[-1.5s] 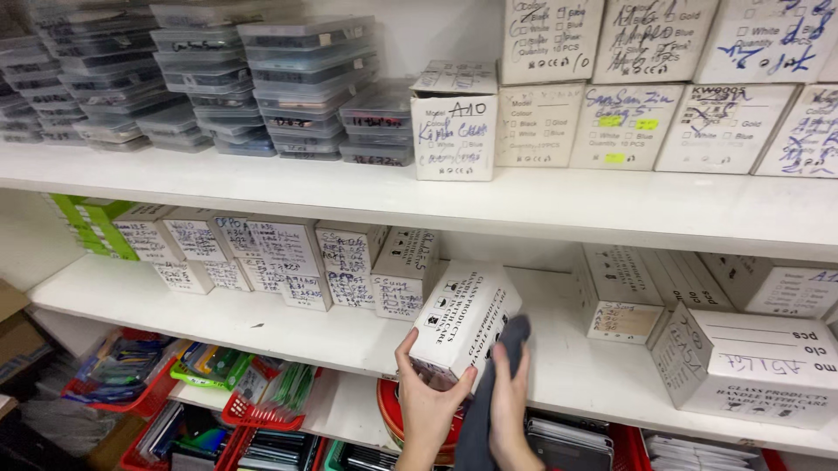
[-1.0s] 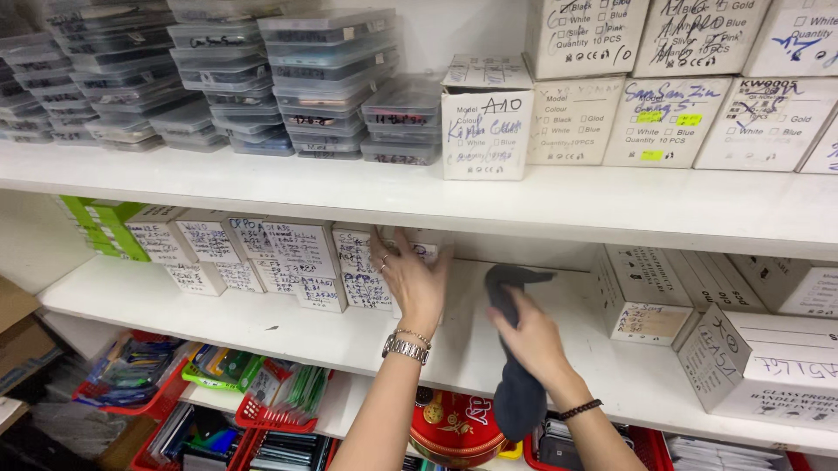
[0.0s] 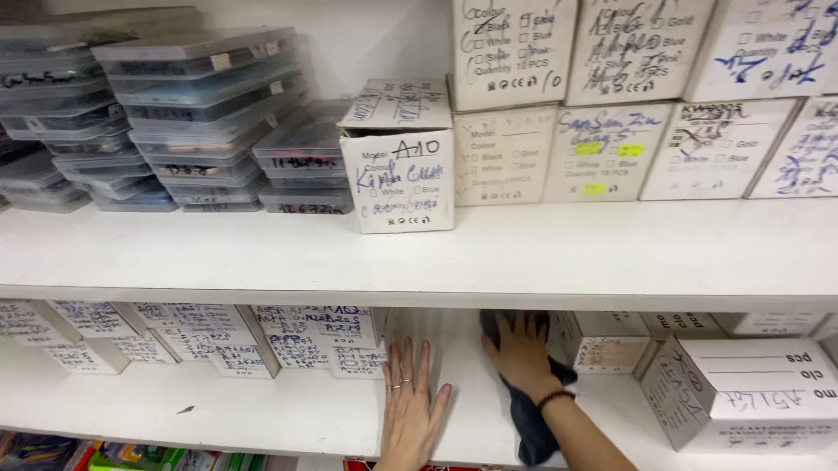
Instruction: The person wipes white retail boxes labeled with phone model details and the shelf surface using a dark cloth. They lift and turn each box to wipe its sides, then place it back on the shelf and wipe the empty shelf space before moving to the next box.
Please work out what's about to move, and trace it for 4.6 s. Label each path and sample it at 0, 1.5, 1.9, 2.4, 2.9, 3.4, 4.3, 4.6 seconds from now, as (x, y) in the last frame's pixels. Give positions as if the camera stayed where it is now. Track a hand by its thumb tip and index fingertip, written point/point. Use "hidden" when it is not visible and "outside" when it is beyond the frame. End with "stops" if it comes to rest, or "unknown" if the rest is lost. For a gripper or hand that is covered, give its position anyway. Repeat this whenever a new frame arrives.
dark grey cloth: (526, 386) outside outside outside outside outside outside outside
white box marked A51 with loose lid: (744, 392) (541, 398) (528, 400) (538, 405) (512, 400) (525, 408) (516, 412) (514, 415)
left hand: (450, 384)/(421, 341) (524, 445)/(464, 346) (514, 443)/(482, 360) (520, 451)/(506, 370) (503, 417)/(455, 365) (494, 346)/(496, 329) (486, 334)/(466, 301) (480, 328)/(460, 306)
right hand: (484, 340)/(503, 311) (603, 432)/(616, 381) (574, 416)/(583, 369) (595, 424)/(608, 428) (547, 443)/(577, 394) (583, 411)/(581, 407) (554, 458)/(539, 417) (551, 454)/(541, 427)

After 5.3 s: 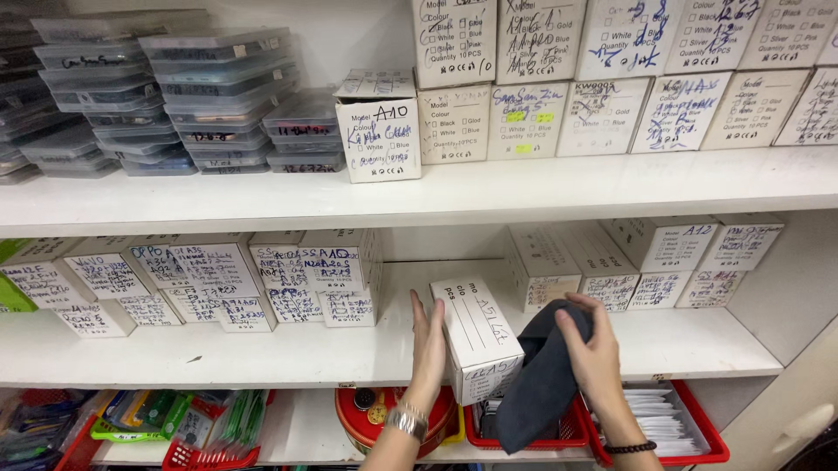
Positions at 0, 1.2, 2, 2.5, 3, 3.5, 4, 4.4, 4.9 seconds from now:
dark grey cloth: (540, 377) (465, 341) (455, 363) (490, 328) (474, 344) (595, 353) (597, 357) (509, 325) (481, 340)
white box marked A51 with loose lid: (477, 338) (396, 322) (396, 311) (404, 275) (410, 275) (415, 283) stops
white box with tan label: (543, 272) (543, 272) (543, 272) (543, 272) (543, 272) (556, 275) (508, 294) (476, 309) (487, 289)
left hand: (441, 304)/(409, 291) (421, 377)/(371, 341) (410, 385)/(355, 344) (449, 321)/(437, 284) (451, 306)/(435, 271) (538, 257)/(508, 268) (477, 295)/(466, 291) (499, 359)/(424, 302) (499, 359)/(431, 310)
right hand: (561, 312)/(570, 295) (450, 349)/(452, 320) (412, 329)/(410, 316) (478, 355)/(485, 324) (462, 339)/(467, 312) (596, 364)/(599, 342) (599, 338)/(600, 332) (478, 310)/(480, 285) (451, 315)/(450, 295)

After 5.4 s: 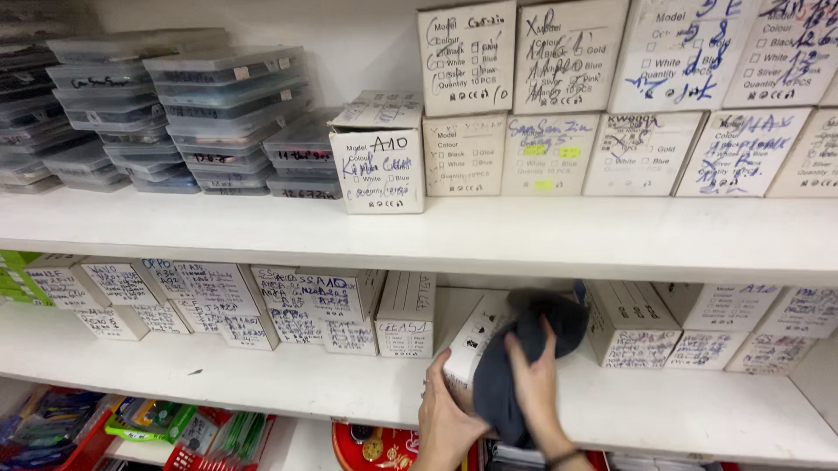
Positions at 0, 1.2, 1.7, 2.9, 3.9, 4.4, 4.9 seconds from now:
dark grey cloth: (524, 360) (542, 320) (548, 334) (621, 430) (541, 324) (582, 382) (607, 381)
white box with tan label: (482, 347) (398, 301) stops
white box printed mo clo pcs: (634, 327) (634, 327) (634, 327) (588, 333) (532, 371) (538, 353) (558, 358)
left hand: (497, 407)/(443, 348) (493, 364)/(464, 331) (483, 362)/(456, 334) (566, 330)/(537, 311) (553, 415)/(502, 347) (544, 385)/(500, 352) (557, 395)/(537, 317)
right hand: (510, 337)/(535, 320) (501, 333)/(518, 311) (518, 319)/(536, 301) (610, 401)/(611, 376) (526, 345)/(533, 323) (576, 360)/(576, 354) (624, 355)/(618, 346)

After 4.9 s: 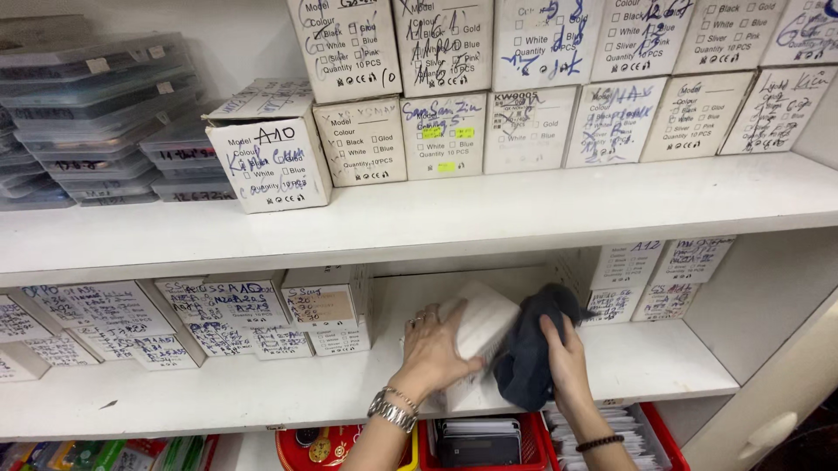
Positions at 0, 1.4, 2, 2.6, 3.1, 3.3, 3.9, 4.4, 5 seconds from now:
dark grey cloth: (534, 347) (496, 341) (470, 375) (434, 347) (293, 380) (190, 399) (113, 410) outside outside
white box printed mo clo pcs: (477, 334) (457, 347) (431, 327) (392, 300) (390, 328) stops
left hand: (486, 368)/(465, 296) (476, 392)/(407, 319) (447, 374)/(419, 330) (400, 383)/(372, 336) outside/(215, 468) outside (99, 448)/(89, 440) outside outside
right hand: (546, 321)/(543, 313) (467, 317)/(474, 300) (463, 340)/(480, 315) (413, 312)/(435, 295) (269, 431)/(285, 390) (175, 454)/(172, 412) (122, 450)/(105, 409) outside outside

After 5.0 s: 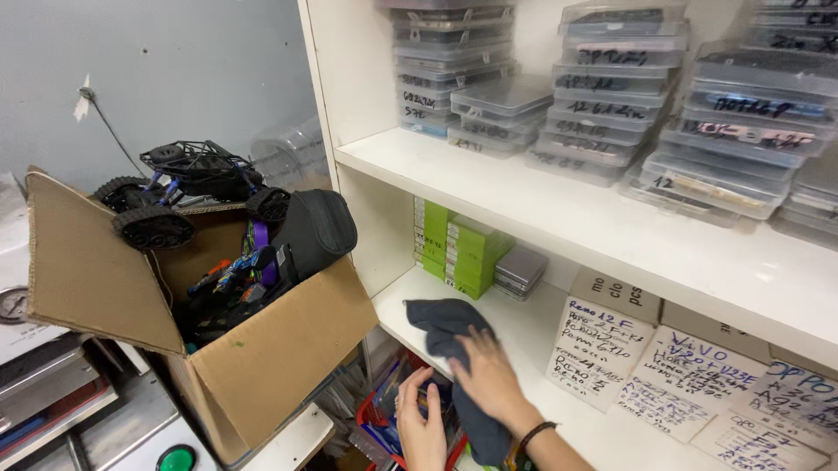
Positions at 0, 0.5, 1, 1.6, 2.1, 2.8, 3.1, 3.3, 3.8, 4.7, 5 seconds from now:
dark grey cloth: (458, 356) (452, 333) (479, 352) (487, 356) (508, 394) outside outside outside outside (504, 342) (504, 365)
left hand: (431, 385)/(429, 372) (430, 352)/(414, 325) (437, 341)/(421, 315) (455, 343)/(439, 319) (496, 401)/(478, 374) outside outside outside outside/(600, 462) (483, 370)/(462, 333) (477, 376)/(457, 339)
right hand: (455, 350)/(467, 325) (437, 342)/(447, 320) (461, 349)/(478, 326) (472, 347)/(481, 325) (501, 416)/(503, 380) outside outside outside outside (472, 336)/(491, 312) (483, 351)/(496, 333)

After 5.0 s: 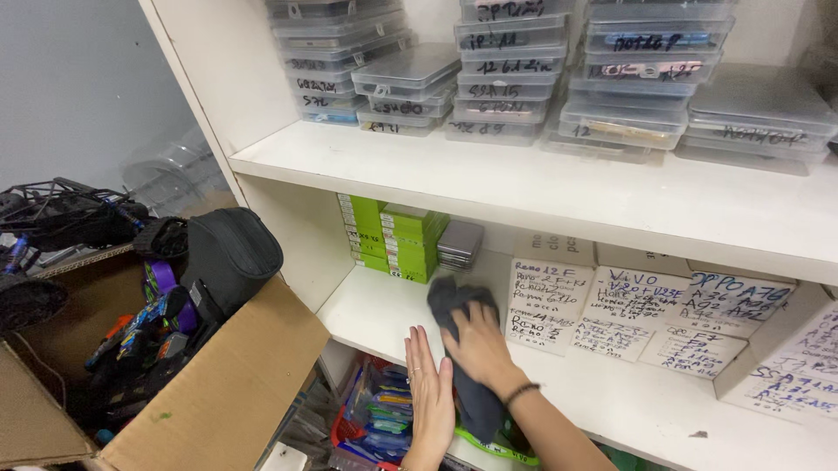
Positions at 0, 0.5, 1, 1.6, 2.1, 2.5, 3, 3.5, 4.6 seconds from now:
dark grey cloth: (466, 340) (616, 390) (669, 403) (419, 331) (377, 304) (442, 323) (499, 356) (717, 417) outside
left hand: (444, 360)/(416, 329) (462, 364)/(461, 351) (534, 388)/(529, 370) (406, 330)/(384, 310) (397, 320)/(367, 297) (407, 318)/(381, 293) (517, 361)/(484, 324) (736, 425)/(687, 375) outside
right hand: (444, 333)/(452, 312) (603, 435)/(604, 389) (660, 430)/(673, 393) (418, 365)/(412, 333) (365, 311)/(360, 289) (427, 328)/(422, 302) (503, 384)/(494, 358) outside/(708, 423) outside

